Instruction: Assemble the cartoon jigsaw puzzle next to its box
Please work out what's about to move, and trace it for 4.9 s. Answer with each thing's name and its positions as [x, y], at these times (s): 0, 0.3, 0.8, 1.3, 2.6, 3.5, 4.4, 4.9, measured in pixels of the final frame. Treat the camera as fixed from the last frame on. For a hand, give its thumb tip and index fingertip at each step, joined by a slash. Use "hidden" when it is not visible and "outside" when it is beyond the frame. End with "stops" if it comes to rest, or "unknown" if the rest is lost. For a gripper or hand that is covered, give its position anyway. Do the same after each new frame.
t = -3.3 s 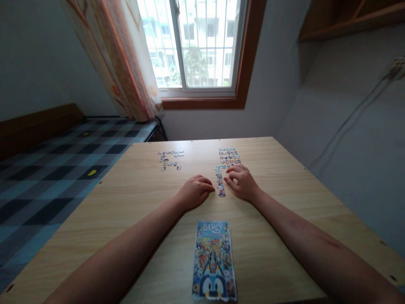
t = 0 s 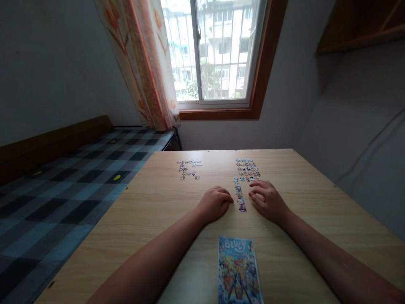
blue and white jigsaw piece: [197, 177] [197, 177] [197, 177] [197, 177] [208, 191] [208, 193] [238, 208] [240, 207]
left hand: [229, 202]/[235, 205] [228, 200]/[234, 203] [223, 194]/[219, 197] [197, 182]/[197, 183] [208, 184]/[202, 190] [205, 193]/[208, 194] [234, 209]/[236, 207] [237, 208]/[237, 207]
right hand: [251, 193]/[250, 197] [251, 193]/[251, 197] [251, 192]/[251, 196] [251, 192]/[251, 197] [249, 193]/[249, 197] [247, 196]/[248, 202] [246, 208]/[243, 210] [246, 208]/[244, 211]

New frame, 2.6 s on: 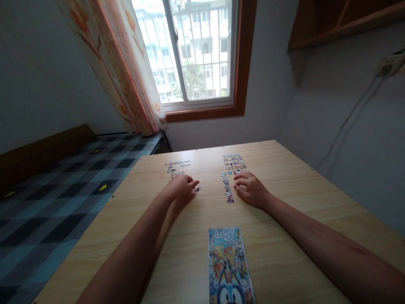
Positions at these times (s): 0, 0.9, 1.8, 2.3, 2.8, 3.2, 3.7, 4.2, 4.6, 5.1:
blue and white jigsaw piece: [197, 189] [197, 192] [225, 201] [227, 200] [227, 200] [228, 200] [228, 201] stops
left hand: [196, 183]/[191, 189] [194, 192]/[197, 193] [222, 204]/[224, 201] [225, 201]/[225, 201] [224, 201]/[224, 202] [224, 201]/[225, 201] [219, 205]/[228, 204] [216, 203]/[225, 199] [176, 178]/[176, 174] [179, 172]/[176, 172]
right hand: [235, 186]/[236, 190] [233, 189]/[235, 194] [234, 200]/[231, 203] [233, 200]/[231, 203] [233, 200]/[231, 203] [233, 200]/[231, 203] [234, 202]/[230, 202] [233, 200]/[230, 201] [234, 195]/[231, 198] [232, 194]/[230, 198]

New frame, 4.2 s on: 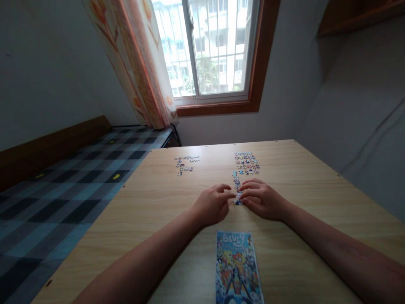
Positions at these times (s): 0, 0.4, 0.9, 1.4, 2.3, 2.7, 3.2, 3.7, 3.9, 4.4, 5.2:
dark navy jigsaw piece: [182, 165] [186, 165] [190, 165] [193, 165] [221, 195] [223, 196] [227, 199] [231, 201] stops
left hand: [225, 203]/[235, 199] [185, 172]/[185, 169] [188, 166]/[184, 166] [203, 169]/[202, 167] [217, 194]/[223, 193] [221, 197]/[224, 198] [223, 199]/[226, 199] [228, 202]/[230, 202] [229, 203]/[230, 202] [228, 199]/[229, 200] [204, 183]/[206, 184]
right hand: [244, 200]/[241, 202] [245, 196]/[242, 199] [244, 195]/[242, 199] [244, 194]/[241, 198] [244, 197]/[241, 200] [242, 203]/[237, 203] [242, 205]/[236, 205] [241, 206]/[235, 206] [242, 206]/[236, 206] [246, 194]/[238, 191] [249, 191]/[242, 192]

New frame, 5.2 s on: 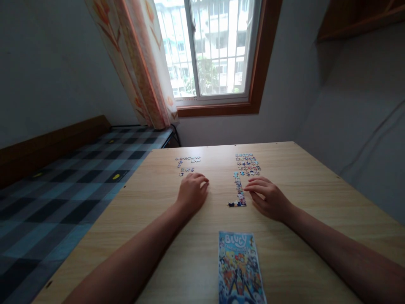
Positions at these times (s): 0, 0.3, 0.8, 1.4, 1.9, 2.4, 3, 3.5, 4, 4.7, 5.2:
pale blue and navy jigsaw piece: [182, 175] [181, 175] [195, 183] [216, 196] [217, 200] [225, 202] stops
left hand: [206, 184]/[207, 184] [184, 178]/[181, 177] [202, 186]/[202, 189] [211, 197]/[217, 194] [214, 201]/[217, 203] [223, 204]/[224, 202] [225, 204]/[226, 203] [224, 204]/[226, 199] [224, 202]/[225, 197] [227, 200]/[224, 188] [220, 191]/[219, 185]
right hand: [251, 191]/[244, 193] [251, 192]/[244, 193] [250, 192]/[244, 195] [248, 197]/[241, 199] [245, 203]/[238, 202] [242, 212]/[232, 205] [241, 212]/[232, 206] [245, 198]/[238, 198] [250, 194]/[245, 201] [244, 201]/[238, 205] [251, 193]/[248, 200]

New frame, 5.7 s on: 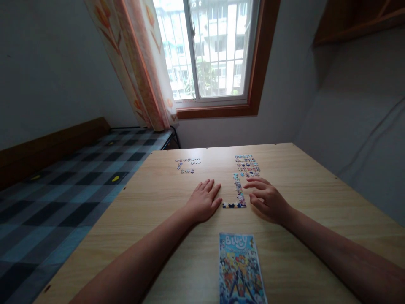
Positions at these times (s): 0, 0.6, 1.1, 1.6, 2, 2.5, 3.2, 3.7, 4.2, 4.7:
left hand: [221, 200]/[220, 186] [220, 199]/[220, 186] [220, 198]/[220, 186] [220, 198]/[220, 186] [220, 198]/[221, 186] [223, 197]/[223, 186] [222, 196]/[225, 189] [219, 197]/[222, 190] [219, 194]/[220, 191] [218, 184]/[217, 186]
right hand: [251, 195]/[250, 204] [251, 195]/[250, 204] [252, 195]/[250, 204] [252, 196]/[249, 204] [252, 196]/[249, 203] [252, 197]/[256, 206] [252, 198]/[264, 210] [250, 197]/[262, 210] stops

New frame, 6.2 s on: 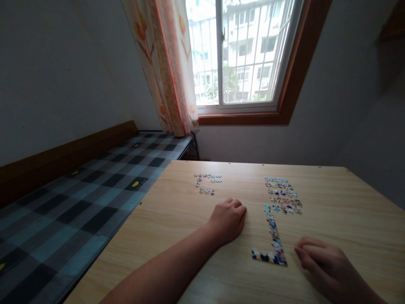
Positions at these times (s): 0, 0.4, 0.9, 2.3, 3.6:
blue patterned jigsaw piece: [212, 193] [212, 193] [212, 193] [215, 196] [245, 244]
left hand: [245, 215]/[243, 217] [245, 216]/[243, 217] [245, 215]/[244, 217] [232, 205]/[233, 209] [239, 243]/[242, 243]
right hand: [297, 252]/[311, 275] [297, 252]/[310, 275] [297, 252]/[313, 276] [292, 246]/[307, 270] [270, 263]/[258, 256]

